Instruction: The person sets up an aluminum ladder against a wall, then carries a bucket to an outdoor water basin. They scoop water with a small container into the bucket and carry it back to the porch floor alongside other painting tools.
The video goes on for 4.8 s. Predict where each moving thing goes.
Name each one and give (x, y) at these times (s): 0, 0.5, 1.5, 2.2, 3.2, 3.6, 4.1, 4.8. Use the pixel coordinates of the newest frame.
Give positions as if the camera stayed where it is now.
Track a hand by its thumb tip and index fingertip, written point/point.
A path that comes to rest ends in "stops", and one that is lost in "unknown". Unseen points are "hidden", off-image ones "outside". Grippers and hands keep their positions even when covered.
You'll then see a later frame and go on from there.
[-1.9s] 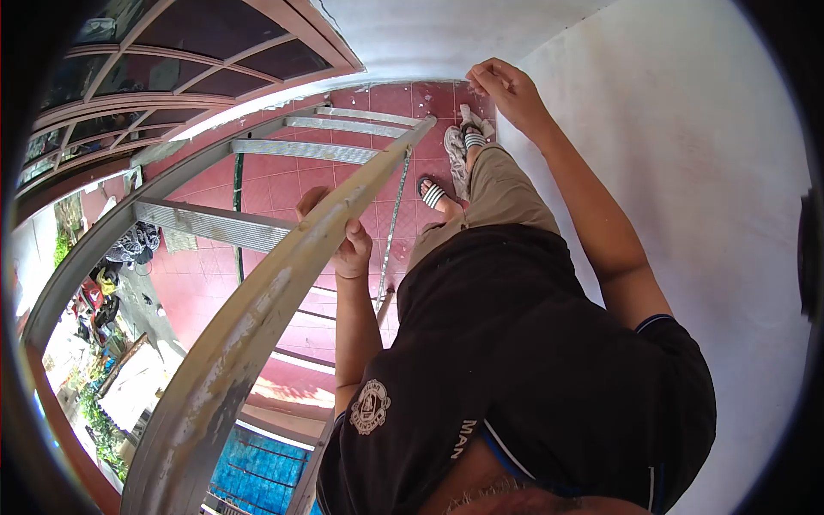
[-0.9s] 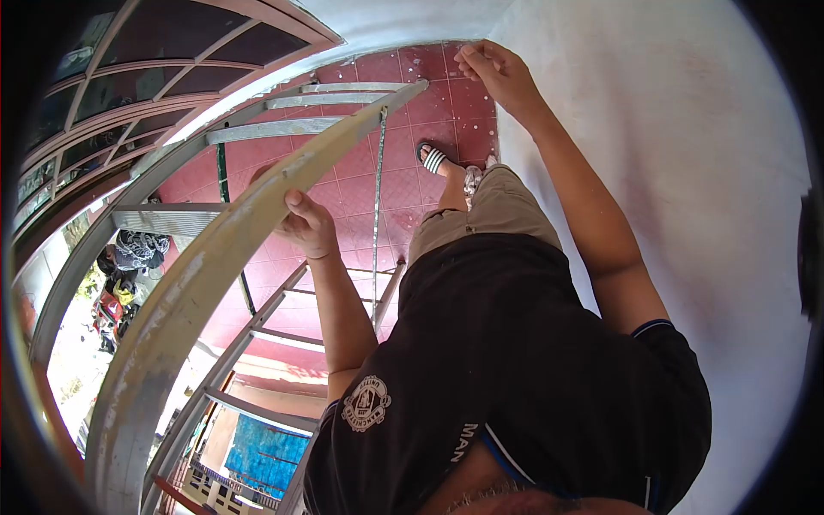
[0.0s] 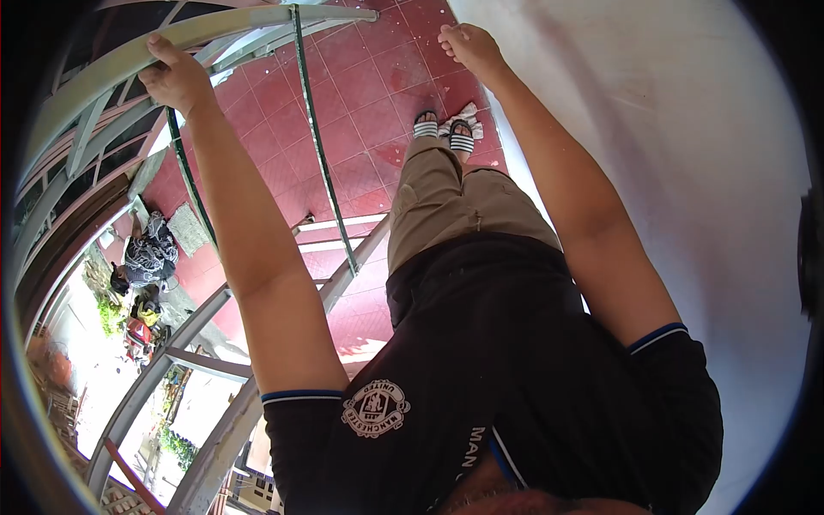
left hand: (158, 29)/(159, 52) (168, 31)/(161, 56) (447, 271)/(446, 265) (453, 335)/(447, 330) (539, 381)/(537, 375) (517, 391)/(517, 386) (511, 404)/(512, 399) (511, 405)/(512, 399)
right hand: (442, 26)/(441, 38) (507, 184)/(509, 190) (505, 348)/(502, 344) (411, 397)/(407, 395) (440, 407)/(434, 404) (440, 415)/(436, 412) (426, 412)/(422, 408) (429, 410)/(425, 406)

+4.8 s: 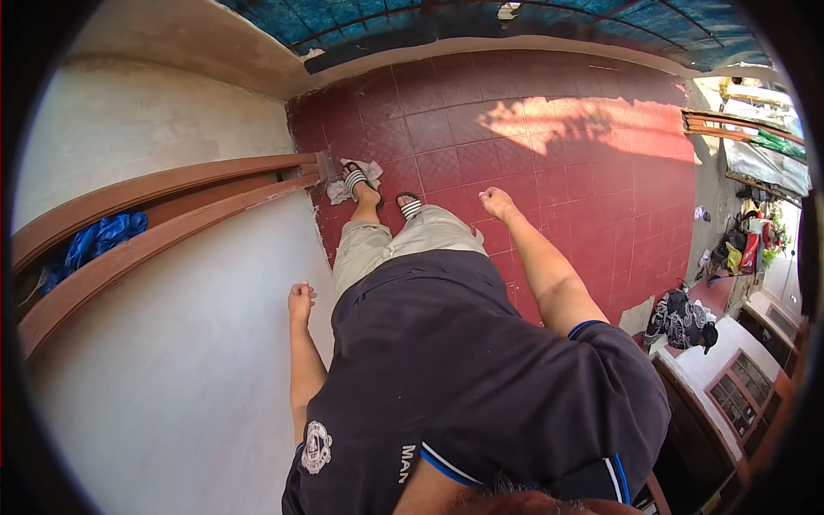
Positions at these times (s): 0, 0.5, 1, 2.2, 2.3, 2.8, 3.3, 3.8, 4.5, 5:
left hand: (305, 278)/(308, 282) (300, 304)/(302, 307) (187, 311)/(183, 302) unknown
right hand: (480, 190)/(485, 195) (471, 196)/(477, 200) (415, 262)/(422, 262) (456, 303)/(455, 308) (455, 301)/(455, 306) (457, 297)/(458, 301) (455, 311)/(458, 312) (467, 321)/(469, 322) (438, 310)/(438, 314) (452, 316)/(451, 320)

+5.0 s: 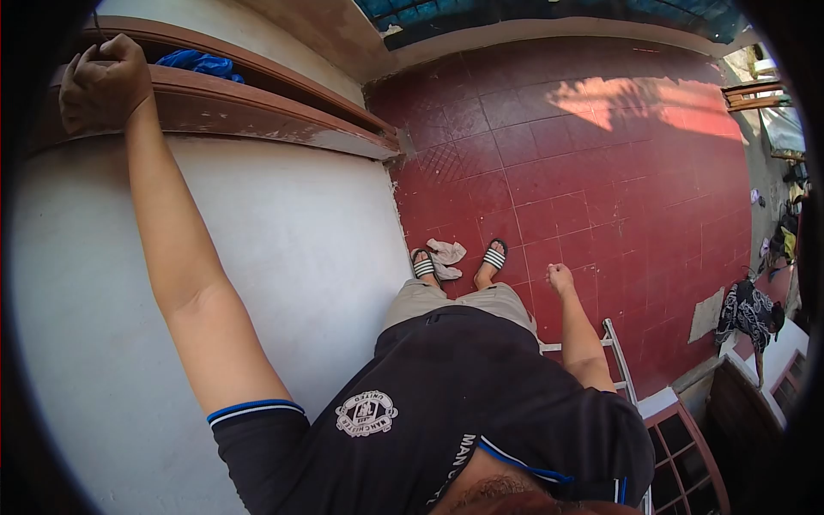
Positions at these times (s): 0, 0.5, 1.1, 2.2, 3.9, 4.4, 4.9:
right hand: (549, 260)/(548, 267) (540, 225)/(540, 234) (540, 230)/(541, 237) (531, 236)/(531, 242) (535, 239)/(534, 245) (534, 232)/(535, 240) unknown

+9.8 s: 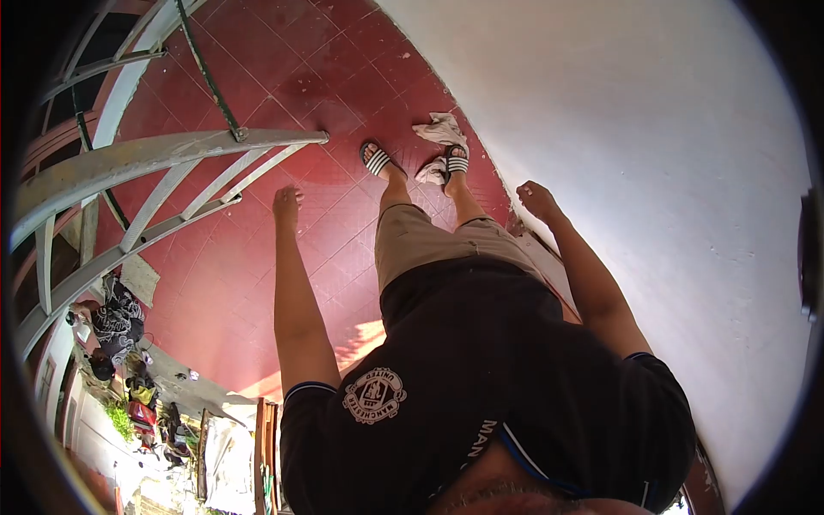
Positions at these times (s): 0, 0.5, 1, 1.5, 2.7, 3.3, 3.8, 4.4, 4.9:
left hand: (290, 185)/(294, 185) (320, 241)/(323, 246) (435, 329)/(467, 342) (469, 417)/(485, 424) (323, 459)/(341, 466) (327, 455)/(344, 459) (332, 455)/(349, 459) (337, 462)/(352, 472) (343, 455)/(360, 461)
right hand: (518, 184)/(521, 187) (501, 177)/(502, 175) (478, 268)/(457, 284) (461, 381)/(447, 363) (331, 447)/(325, 431) (336, 453)/(328, 434) (339, 457)/(332, 439) (341, 458)/(335, 440) (349, 460)/(344, 441)

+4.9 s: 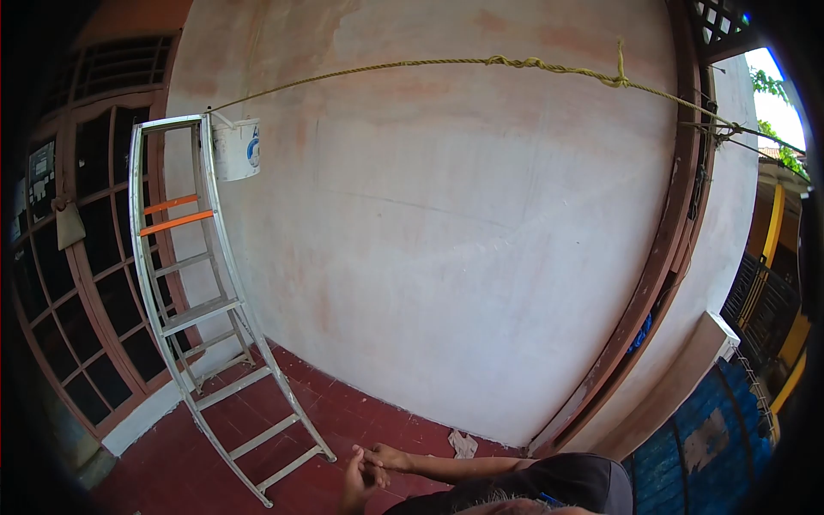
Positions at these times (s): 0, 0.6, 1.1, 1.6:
right hand: (362, 455)/(360, 461) (377, 452)/(371, 460) (377, 452)/(369, 459) (387, 461)/(372, 471)

